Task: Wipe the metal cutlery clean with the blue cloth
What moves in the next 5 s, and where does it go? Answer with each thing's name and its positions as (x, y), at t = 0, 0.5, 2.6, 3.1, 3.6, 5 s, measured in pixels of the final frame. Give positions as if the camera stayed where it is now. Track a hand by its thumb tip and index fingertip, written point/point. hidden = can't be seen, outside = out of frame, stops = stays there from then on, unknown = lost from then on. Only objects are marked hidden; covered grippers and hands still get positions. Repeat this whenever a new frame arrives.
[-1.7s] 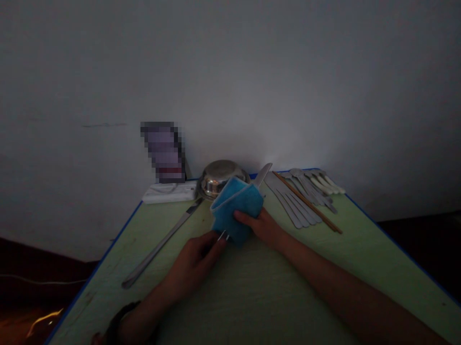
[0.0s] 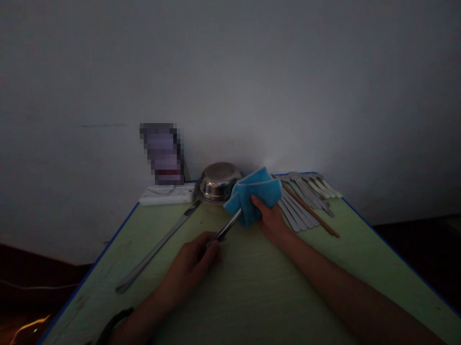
blue cloth: (252, 196) (241, 205) hidden (256, 196) (249, 197) (248, 200)
steel table knife: (236, 217) (228, 223) (237, 225) (246, 226) (245, 225) (241, 233)
left hand: (220, 242)/(222, 249) (221, 243)/(224, 240) (222, 257)/(230, 238) (225, 275)/(241, 257) (232, 268)/(226, 265) (229, 273)/(221, 287)
right hand: (253, 197)/(251, 194) (237, 217)/(238, 222) unknown

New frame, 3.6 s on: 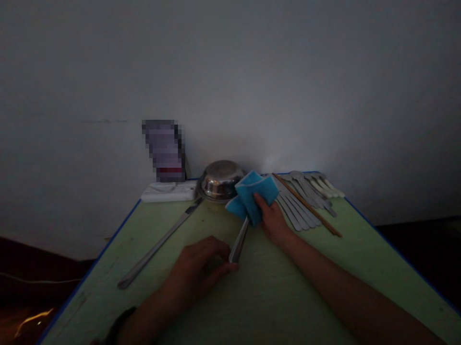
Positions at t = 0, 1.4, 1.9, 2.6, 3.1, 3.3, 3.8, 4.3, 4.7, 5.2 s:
steel table knife: (246, 223) (243, 231) (242, 233) (241, 231) (241, 221) stops
left hand: (233, 266)/(228, 263) (230, 271)/(222, 284) (231, 270)/(221, 283) (230, 263)/(224, 275) (222, 245)/(232, 225) (218, 244)/(233, 227) (226, 249)/(233, 230) stops
right hand: (256, 196)/(251, 196) (253, 196)/(249, 193) (249, 202)/(247, 197) (251, 199)/(247, 195) (259, 190)/(254, 189) (264, 189)/(257, 189) (263, 187)/(256, 189) stops

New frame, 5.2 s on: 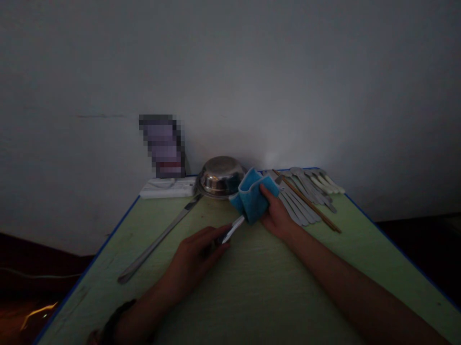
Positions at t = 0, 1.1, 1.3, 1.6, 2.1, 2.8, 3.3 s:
blue cloth: (253, 195) (262, 156) (292, 127) (306, 120) (261, 134) (283, 126) (269, 135)
steel table knife: (242, 218) (243, 199) (255, 160) (261, 155) (241, 166) (253, 164) (250, 168)
left hand: (225, 245)/(233, 227) (220, 217)/(221, 239) (227, 194)/(218, 218) (233, 183)/(227, 196) (225, 180)/(224, 196) (230, 186)/(229, 203) (238, 192)/(229, 216)
right hand: (260, 185)/(254, 185) (273, 144)/(268, 140) (299, 106)/(294, 109) (319, 93)/(306, 106) (277, 116)/(263, 119) (298, 100)/(274, 94) (284, 116)/(266, 111)

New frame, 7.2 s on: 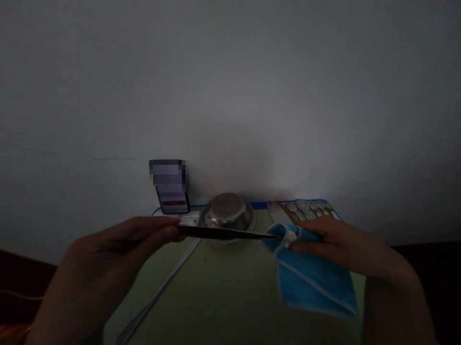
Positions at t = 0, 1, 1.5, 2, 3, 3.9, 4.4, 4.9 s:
blue cloth: (313, 270) (257, 278) (288, 271) (301, 258) (261, 278) (278, 262) (262, 243) (268, 250)
steel table knife: (249, 236) (232, 238) (244, 237) (254, 236) hidden (237, 232) (229, 226) (231, 226)
left hand: (177, 229)/(172, 224) (231, 243)/(233, 249) unknown
right hand: (290, 248)/(288, 252) (240, 256)/(241, 255) (277, 254)/(281, 258) (288, 237)/(293, 247) (248, 253)/(250, 254) (276, 235)/(270, 244) (270, 247)/(261, 228) (273, 235)/(268, 241)

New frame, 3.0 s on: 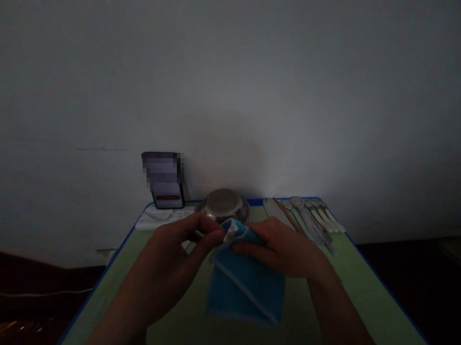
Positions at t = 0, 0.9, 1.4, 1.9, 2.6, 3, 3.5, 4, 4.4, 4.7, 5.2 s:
blue cloth: (245, 276) (264, 261) (250, 241) (255, 248) (283, 272) (288, 272) (285, 281) (269, 277) (240, 277) (257, 273) (276, 266)
steel table knife: hidden (225, 229) (217, 223) (219, 224) (234, 229) (235, 230) (233, 233) (228, 233) (224, 233) (221, 234) (233, 226)
left hand: (221, 231)/(219, 242) (161, 207)/(158, 213) (160, 204)/(160, 210) (159, 205)/(160, 208) (171, 209)/(171, 214) (176, 210)/(177, 218) (184, 214)/(185, 222) (212, 228)/(211, 239) (230, 235)/(232, 244) (190, 214)/(190, 222) (175, 206)/(175, 209)
right hand: (233, 251)/(236, 252) (264, 233)/(258, 242) (257, 245)/(250, 225) (261, 233)/(256, 239) (267, 240)/(274, 251) (269, 240)/(280, 252) (265, 245)/(281, 257) (256, 245)/(269, 255) (238, 250)/(246, 255) (253, 249)/(269, 256) (263, 238)/(266, 246)

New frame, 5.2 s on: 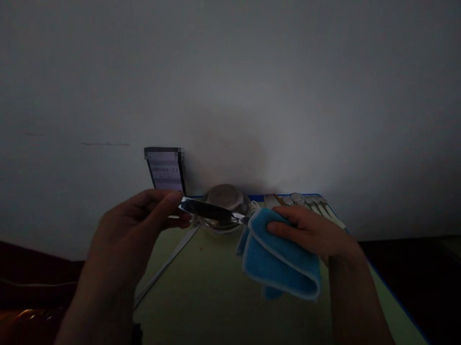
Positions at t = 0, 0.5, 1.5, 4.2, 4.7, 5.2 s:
blue cloth: (279, 256) (262, 261) (272, 176) (209, 181) (211, 167) (272, 201)
steel table knife: (238, 218) (224, 210) (216, 224) (197, 206) (201, 202) (245, 240)
left hand: (181, 197)/(181, 200) (203, 198)/(202, 206) (226, 212)/(227, 223) (190, 207)/(202, 213) (198, 210)/(204, 224) (236, 253)/(228, 280)
right hand: (268, 230)/(270, 238) (255, 235)/(253, 237) (291, 170)/(273, 167) (207, 171)/(207, 172) (219, 172)/(214, 153) (271, 192)/(265, 183)

